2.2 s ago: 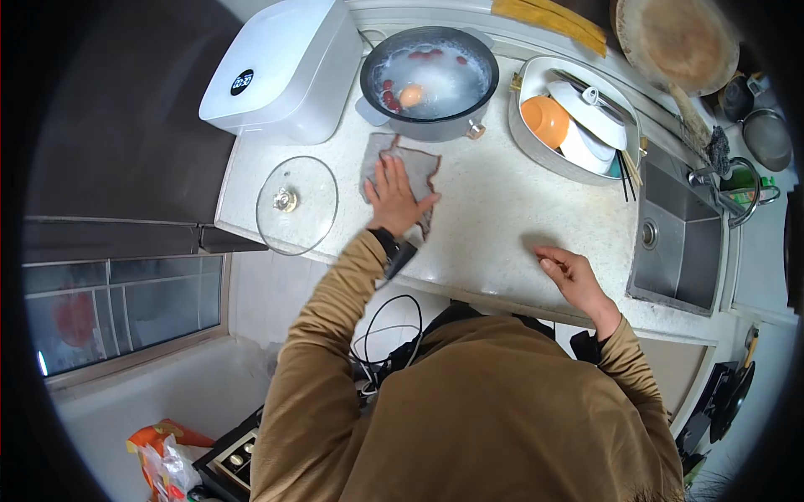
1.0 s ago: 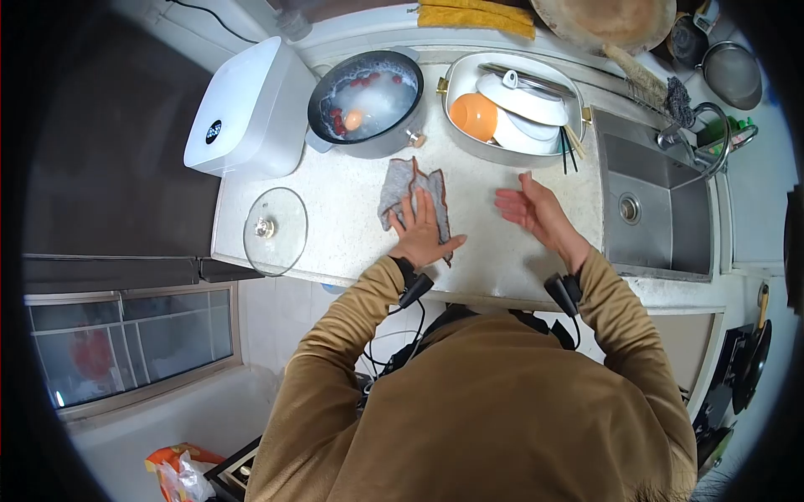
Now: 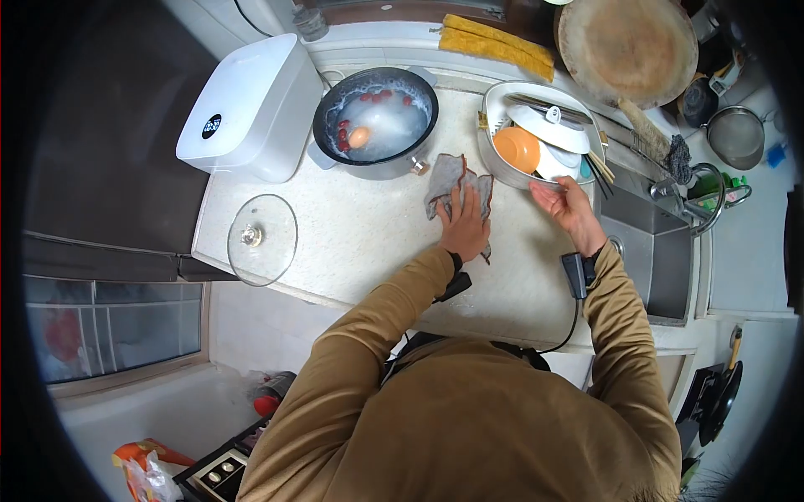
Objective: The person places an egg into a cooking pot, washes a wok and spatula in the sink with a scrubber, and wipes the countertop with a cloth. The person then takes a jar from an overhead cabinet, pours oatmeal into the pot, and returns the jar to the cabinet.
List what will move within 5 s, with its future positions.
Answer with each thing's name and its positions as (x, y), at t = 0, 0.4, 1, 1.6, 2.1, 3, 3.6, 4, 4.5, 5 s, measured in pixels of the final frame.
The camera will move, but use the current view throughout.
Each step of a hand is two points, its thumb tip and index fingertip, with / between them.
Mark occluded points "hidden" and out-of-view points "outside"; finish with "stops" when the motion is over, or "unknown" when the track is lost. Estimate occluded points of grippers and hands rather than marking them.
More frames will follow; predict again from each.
gray cloth with red trim: (460, 195) (461, 152) (455, 111) (458, 139) (463, 205) (347, 211) (382, 226) (495, 272) (586, 297) (567, 288)
left hand: (486, 224)/(473, 193) (489, 170)/(476, 149) (478, 130)/(472, 111) (483, 163)/(475, 142) (470, 242)/(475, 215) (358, 239)/(353, 211) (388, 252)/(386, 227) (500, 314)/(502, 290) (579, 336)/(589, 316) (543, 310)/(556, 297)
right hand: (557, 178)/(544, 182) (572, 187)/(558, 196) (605, 291)/(592, 285) (609, 329)/(597, 319) (575, 309)/(562, 298) (530, 299)/(523, 287) (559, 328)/(550, 317) (608, 341)/(600, 330) (647, 331)/(640, 322) (642, 323)/(634, 313)

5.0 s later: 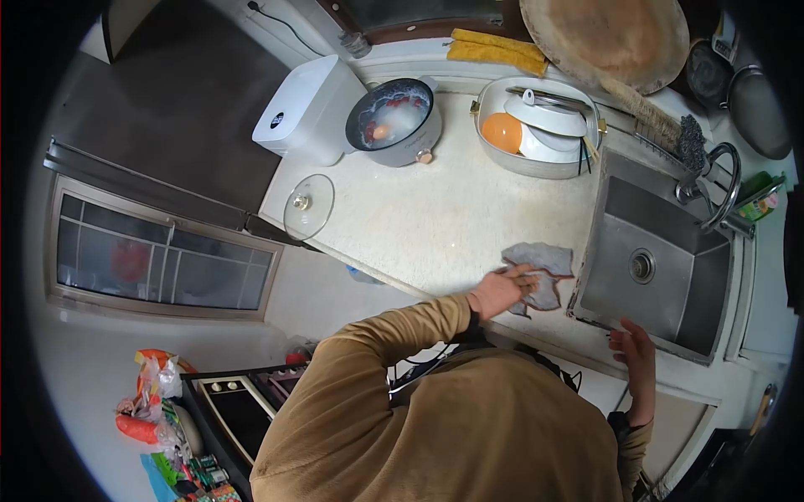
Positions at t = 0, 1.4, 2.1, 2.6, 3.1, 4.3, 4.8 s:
gray cloth with red trim: (536, 272) (478, 206) stops
left hand: (515, 296)/(534, 287) (483, 161)/(507, 114) (711, 255)/(741, 114) unknown

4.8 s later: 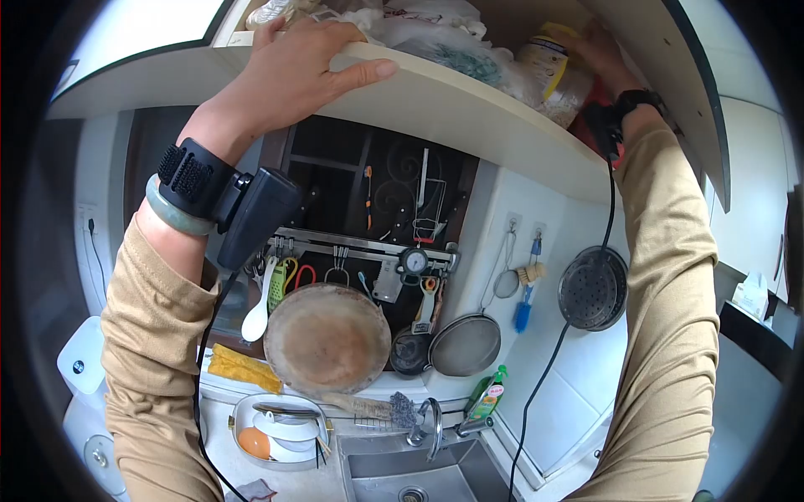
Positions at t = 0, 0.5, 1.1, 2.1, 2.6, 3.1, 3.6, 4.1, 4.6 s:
clear plastic oatmeal jar: (553, 75) (550, 69) (578, 96) (668, 185) (401, 475) outside outside outside (160, 491)
yellow jar lid: (563, 33) (550, 31) (584, 60) (709, 179) (491, 427) outside (149, 486) (166, 475) (151, 477)
left hand: (383, 73)/(353, 34) (380, 77)/(352, 36) (383, 80)/(359, 41) (611, 142)/(585, 151) (317, 472)/(363, 462) outside (132, 494)/(151, 491) (133, 491)/(155, 488) (124, 469)/(147, 474)
right hand: (552, 33)/(572, 32) (536, 34)/(567, 31) (562, 57)/(560, 57) (708, 173)/(699, 155) (467, 483)/(472, 419) outside/(206, 483) outside/(127, 455) (150, 489)/(150, 458) (152, 497)/(129, 448)

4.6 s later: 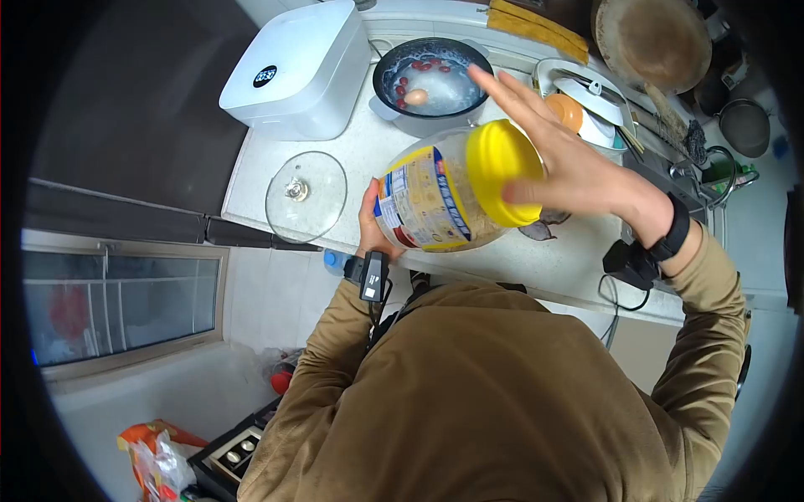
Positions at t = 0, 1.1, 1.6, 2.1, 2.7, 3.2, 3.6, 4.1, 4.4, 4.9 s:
clear plastic oatmeal jar: (433, 195) (388, 173) (395, 176) (387, 159) (379, 144) (356, 87) (361, 62) (368, 50) (362, 51) (359, 42)
yellow jar lid: (506, 173) (446, 154) (467, 163) (457, 138) (478, 131) (455, 106) (456, 85) (452, 80) stops
left hand: (369, 180)/(413, 171) (336, 159)/(369, 158) (332, 157)/(368, 152) (327, 154)/(363, 148) (301, 135)/(337, 129) (287, 57)/(301, 52) (298, 28)/(302, 18) (317, 13)/outside (305, 16)/(301, 5) (294, 16)/(294, 4)
right hand: (506, 219)/(470, 122) (438, 184)/(443, 119) (460, 194)/(429, 116) (479, 174)/(440, 107) (499, 159)/(487, 95) (461, 123)/(438, 86) (464, 96)/(438, 67) (455, 84)/(430, 59) (465, 85)/(433, 59) (470, 85)/(436, 60)

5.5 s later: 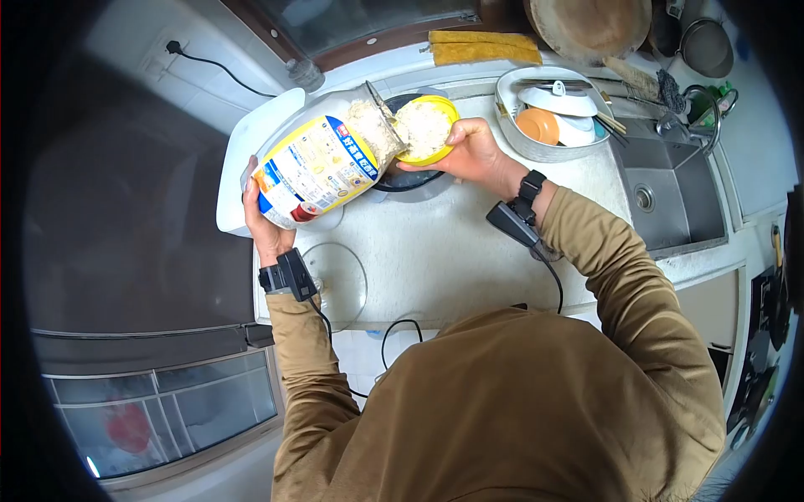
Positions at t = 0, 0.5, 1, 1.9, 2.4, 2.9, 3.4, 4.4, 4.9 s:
clear plastic oatmeal jar: (324, 159) (341, 164) (335, 184) (325, 216) (340, 233) (426, 223) (526, 295) (709, 244) (717, 201)
yellow jar lid: (425, 129) (426, 112) (432, 100) (398, 101) (402, 120) (359, 204) (586, 313) (770, 247) (773, 184)
left hand: (248, 181)/(258, 157) (280, 211)/(304, 180) unknown
right hand: (454, 137)/(407, 115) (457, 110)/(409, 96) (456, 92)/(420, 83) (406, 126)/(374, 75) (403, 145)/(383, 93) (408, 274)/(326, 181) (598, 357)/(555, 326) (755, 327)/(774, 200) (774, 230)/(771, 149)

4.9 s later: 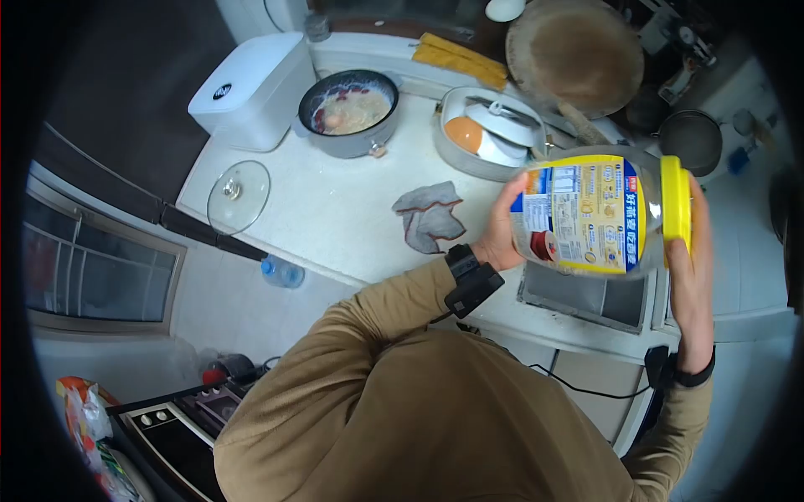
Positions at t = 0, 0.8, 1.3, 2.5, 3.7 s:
clear plastic oatmeal jar: (588, 213) (722, 271) (783, 327) hidden hidden
yellow jar lid: (676, 207) (783, 313) hidden hidden hidden
left hand: (522, 175)/(560, 185) (659, 195)/(671, 200) unknown

